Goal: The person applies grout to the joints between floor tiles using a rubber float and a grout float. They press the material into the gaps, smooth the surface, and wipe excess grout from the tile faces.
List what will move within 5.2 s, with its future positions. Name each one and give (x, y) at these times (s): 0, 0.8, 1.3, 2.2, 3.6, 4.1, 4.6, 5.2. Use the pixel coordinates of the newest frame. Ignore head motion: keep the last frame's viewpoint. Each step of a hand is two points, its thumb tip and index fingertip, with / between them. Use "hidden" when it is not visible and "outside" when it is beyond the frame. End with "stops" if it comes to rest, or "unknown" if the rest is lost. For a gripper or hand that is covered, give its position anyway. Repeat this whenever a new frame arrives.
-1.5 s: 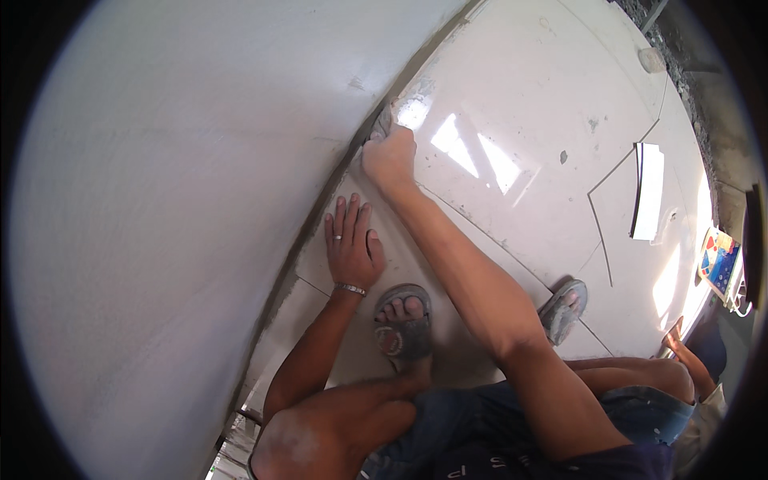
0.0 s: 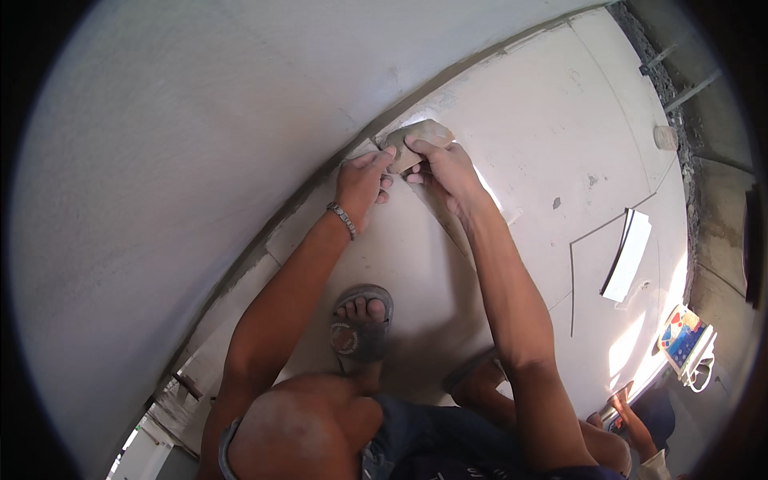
dirty grey-tan sponge: (415, 142) (403, 124) (415, 127) (411, 114) (478, 79) (446, 111) (430, 117) (507, 38)
left hand: (393, 151)/(391, 167) (367, 168)/(379, 172) (366, 168)/(378, 171) (364, 172)/(375, 171) (357, 171)/(367, 171) (319, 201)/(323, 199) (357, 210)/(359, 204) (454, 154)/(463, 124)
right hand: (408, 140)/(408, 148) (392, 132)/(393, 144) (402, 135)/(399, 137) (400, 131)/(420, 117) (470, 85)/(472, 78) (432, 126)/(442, 111) (427, 125)/(437, 109) (509, 39)/(506, 40)

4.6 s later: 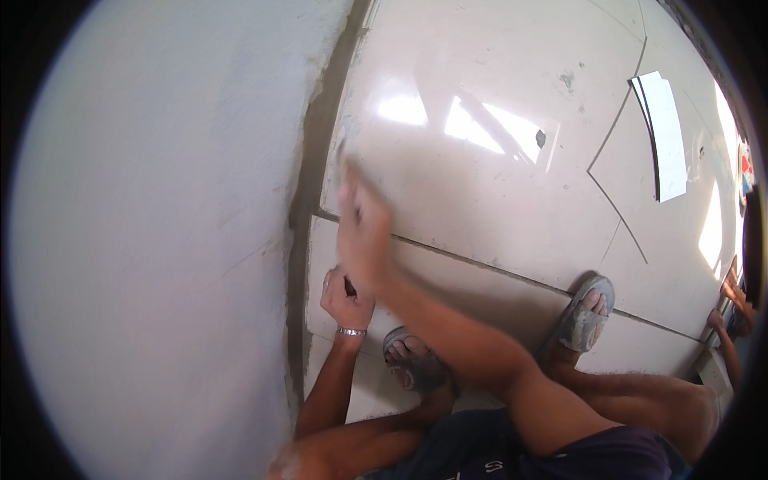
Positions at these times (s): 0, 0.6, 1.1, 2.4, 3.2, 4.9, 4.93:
dirty grey-tan sponge: (343, 166) (363, 16) (329, 77) outside outside outside outside
left hand: (356, 270)/(354, 263) (408, 164)/(399, 128) (412, 166)/(392, 125) (461, 5)/outside (472, 16)/outside (467, 17)/outside (462, 18)/outside
right hand: (342, 179)/(347, 151) (362, 17)/(368, 16) (341, 91)/(347, 61) outside outside outside outside

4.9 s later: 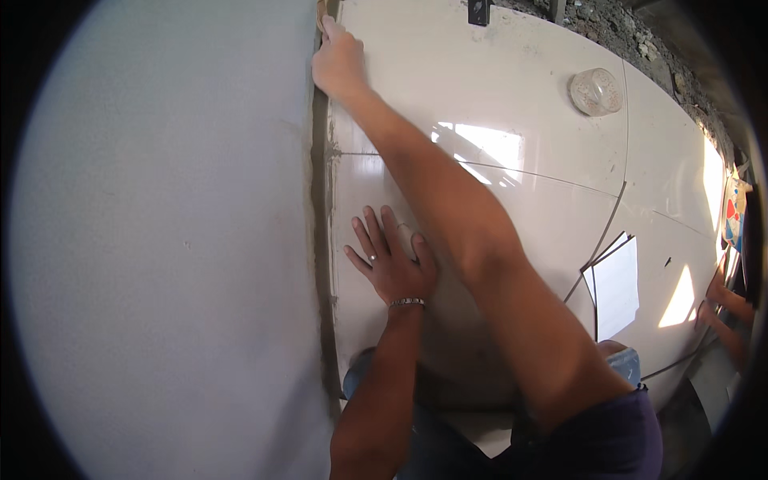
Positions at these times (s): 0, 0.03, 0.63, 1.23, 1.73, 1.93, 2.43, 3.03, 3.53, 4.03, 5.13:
dirty grey-tan sponge: (323, 17) (313, 34) (335, 86) (328, 295) (311, 213) (324, 326) (374, 159) (325, 283) (320, 184) (367, 171) outside
left hand: (414, 241)/(381, 211) (410, 242)/(378, 213) (419, 230)/(389, 203) (393, 364)/(364, 353) (394, 364)/(367, 352) (394, 360)/(365, 350) (393, 363)/(366, 351) (397, 363)/(370, 351) (395, 364)/(370, 351) (395, 365)/(370, 351) (407, 249)/(368, 236)
right hand: (328, 49)/(324, 26) (321, 66)/(316, 40) (338, 113)/(340, 77) (342, 308)/(337, 284) (327, 246)/(320, 207) (335, 338)/(329, 315) (381, 169)/(394, 168) (337, 300)/(329, 276) (326, 210)/(326, 179) (368, 194)/(362, 179) (365, 9)/(362, 2)

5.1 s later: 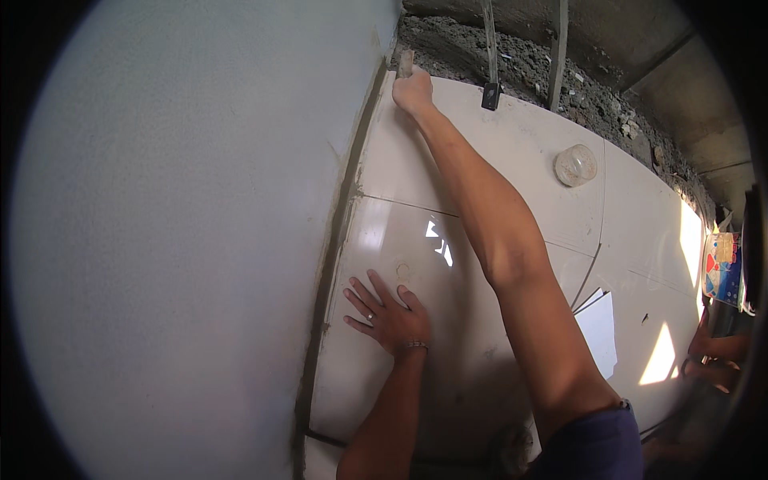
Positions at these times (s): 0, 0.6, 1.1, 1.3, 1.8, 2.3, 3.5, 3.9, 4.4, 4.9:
dirty grey-tan sponge: (406, 65) (387, 85) (400, 106) (388, 125) (356, 176) (328, 229) (307, 413) (376, 334) (573, 381) (650, 393)
left hand: (400, 291)/(368, 274) (404, 294)/(370, 276) (400, 296)/(366, 277) (409, 293)/(375, 273) (401, 285)/(370, 266) (354, 429)/(362, 423) outside/(390, 472) outside/(387, 473) outside outside
right hand: (403, 81)/(401, 74) (369, 115)/(380, 83) (394, 118)/(391, 96) (386, 77)/(391, 59) (358, 150)/(359, 106) (327, 303)/(324, 272) (320, 442)/(310, 433) (374, 381)/(365, 370) (590, 413)/(591, 416) (665, 418)/(661, 410)

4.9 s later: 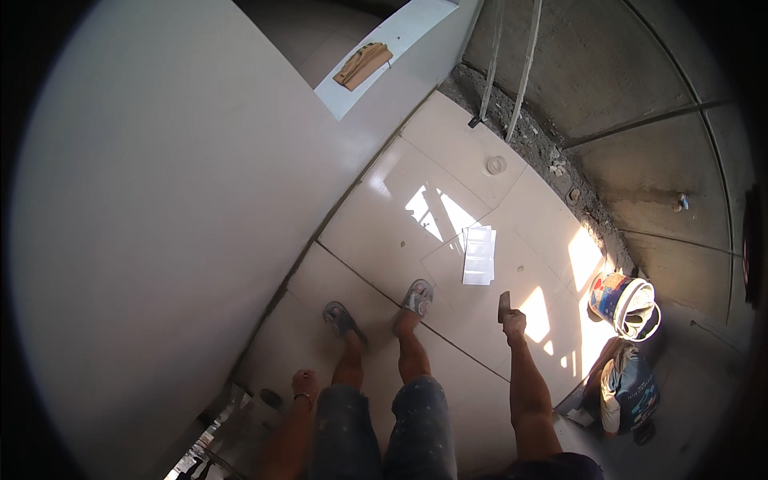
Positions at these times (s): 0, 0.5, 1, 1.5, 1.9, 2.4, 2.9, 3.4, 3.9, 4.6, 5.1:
dirty grey-tan sponge: (504, 306) (385, 235) stops
left hand: (312, 370)/(313, 373) (341, 404)/(338, 397) (319, 465)/(310, 456) outside outside outside outside (209, 479)/(211, 475) (182, 459)/(185, 456) (140, 408)/(144, 406) (141, 408)/(145, 409)
right hand: (507, 314)/(506, 311) (442, 290)/(437, 276) (362, 378)/(353, 372) (264, 395)/(263, 393) (243, 432)/(244, 430) (233, 430)/(233, 428) (232, 446)/(235, 444) (172, 437)/(171, 434) (232, 458)/(232, 459) (141, 405)/(144, 405) (191, 341)/(195, 343)

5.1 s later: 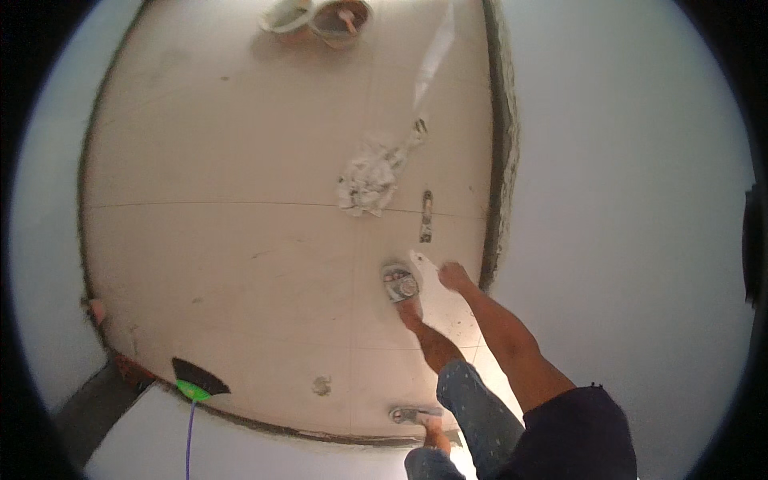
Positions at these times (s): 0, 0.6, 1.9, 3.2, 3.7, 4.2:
metal putty knife with dark handle: (427, 216) (449, 254) outside (698, 233) (607, 223) (539, 261)
left hand: outside (397, 439)/(397, 438) (459, 446)/(454, 446) (624, 297)/(620, 296) (536, 299)/(521, 303) (517, 296)/(498, 309)
right hand: (439, 273)/(443, 274) (446, 269)/(452, 271) (570, 465)/(565, 466) (688, 236)/(685, 232) (607, 218)/(603, 212) (543, 249)/(534, 248)

